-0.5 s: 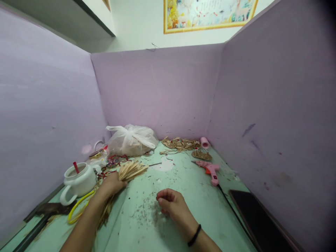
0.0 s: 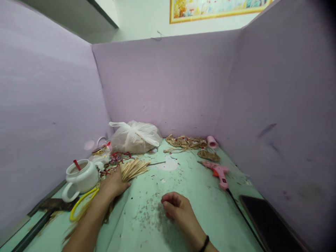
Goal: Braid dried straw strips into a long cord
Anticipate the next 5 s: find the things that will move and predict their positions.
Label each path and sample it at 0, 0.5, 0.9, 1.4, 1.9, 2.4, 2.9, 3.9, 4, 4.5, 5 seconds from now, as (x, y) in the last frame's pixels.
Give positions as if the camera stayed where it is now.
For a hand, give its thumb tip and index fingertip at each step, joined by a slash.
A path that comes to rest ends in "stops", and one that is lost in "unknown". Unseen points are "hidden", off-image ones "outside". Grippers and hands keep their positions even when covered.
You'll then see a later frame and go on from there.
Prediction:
bundle of dried straw strips: (119, 181) (113, 188) (119, 182) stops
braided straw cord: (169, 150) (169, 150) (169, 150) (169, 150) (169, 150) (169, 150) (174, 151) (166, 156) stops
left hand: (128, 183)/(121, 170) (127, 185)/(120, 168) (135, 176)/(136, 171) (154, 193)/(156, 197) (162, 196)/(164, 198) unknown
right hand: (162, 204)/(164, 202) (163, 201)/(164, 205) (170, 196)/(173, 199) (178, 188)/(181, 191) (187, 183)/(190, 185) (197, 146)/(197, 146) (186, 151)/(187, 152) (168, 156)/(168, 159) (167, 159)/(166, 161) (169, 163)/(168, 162) (170, 163)/(168, 161)

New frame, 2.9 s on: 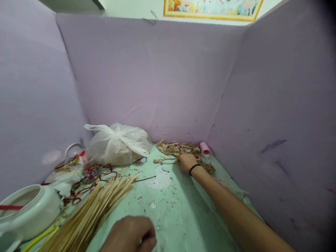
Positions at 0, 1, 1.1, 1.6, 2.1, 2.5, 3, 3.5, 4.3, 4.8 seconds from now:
braided straw cord: (165, 161) (156, 169) stops
left hand: (156, 230)/(157, 239) (157, 181)/(156, 180) (157, 181)/(157, 181) (156, 175)/(157, 177) (159, 175)/(158, 176) stops
right hand: (180, 162)/(179, 163) (159, 171)/(158, 174) (158, 174)/(157, 176) (160, 178)/(159, 177) (161, 178)/(159, 175) (162, 176)/(159, 175) (161, 175)/(159, 173) (162, 175)/(160, 174) (162, 176)/(160, 176) (160, 176)/(160, 178)

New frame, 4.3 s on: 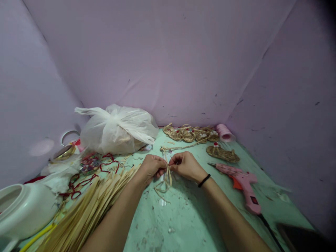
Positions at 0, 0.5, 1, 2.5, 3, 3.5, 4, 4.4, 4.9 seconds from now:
left hand: (167, 166)/(168, 168) (167, 166)/(168, 168) (167, 168)/(167, 167) (167, 169)/(167, 166) (166, 170)/(167, 166) (168, 170)/(168, 172) (163, 173)/(164, 176) (140, 178)/(143, 178) (119, 190)/(120, 193)

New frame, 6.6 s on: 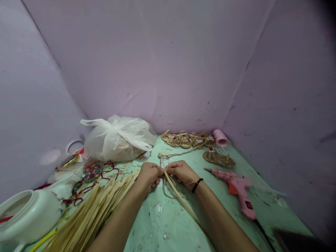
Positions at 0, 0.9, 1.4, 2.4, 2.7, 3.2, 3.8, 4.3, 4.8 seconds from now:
single dried straw strip: (183, 202) (180, 188) (177, 188) (171, 182) (166, 182) (173, 210) (161, 187) hidden hidden
left hand: (163, 171)/(162, 172) (164, 174)/(159, 176) (163, 175)/(158, 174) (158, 176)/(160, 175) (157, 175)/(159, 176) (159, 175)/(159, 175) (157, 177)/(158, 178) (131, 178)/(132, 180) (115, 185)/(116, 186)
right hand: (166, 171)/(164, 173) (166, 174)/(166, 174) (168, 174)/(168, 176) (161, 174)/(160, 177) (160, 175)/(160, 178) (163, 182)/(164, 182) (163, 176)/(163, 178) (160, 174)/(163, 176) (160, 174)/(163, 176)

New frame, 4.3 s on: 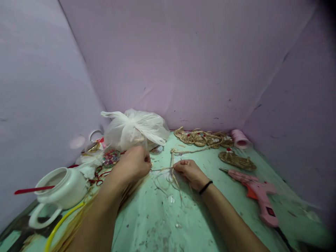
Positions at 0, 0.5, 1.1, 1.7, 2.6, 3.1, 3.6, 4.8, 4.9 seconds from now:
left hand: (147, 168)/(148, 170) (132, 173)/(132, 174) (129, 175)/(132, 175) (137, 168)/(137, 170) (161, 167)/(161, 167) (153, 164)/(157, 164) (155, 173)/(154, 173) (156, 171)/(152, 172) (151, 168)/(146, 168)

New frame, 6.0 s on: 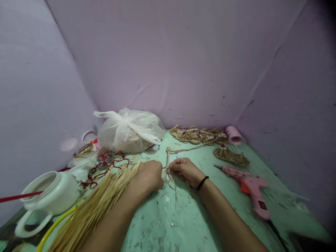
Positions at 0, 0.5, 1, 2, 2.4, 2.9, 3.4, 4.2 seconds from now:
single dried straw strip: (143, 187) (144, 179) (151, 177) (152, 181) (170, 203) (183, 203) (181, 204) (185, 199)
left hand: (157, 180)/(159, 179) (156, 170)/(157, 171) (156, 173)/(157, 175) (164, 170)/(163, 170) (166, 171)/(166, 169) (168, 169)/(166, 170) (173, 167)/(169, 171) (169, 171)/(170, 174)

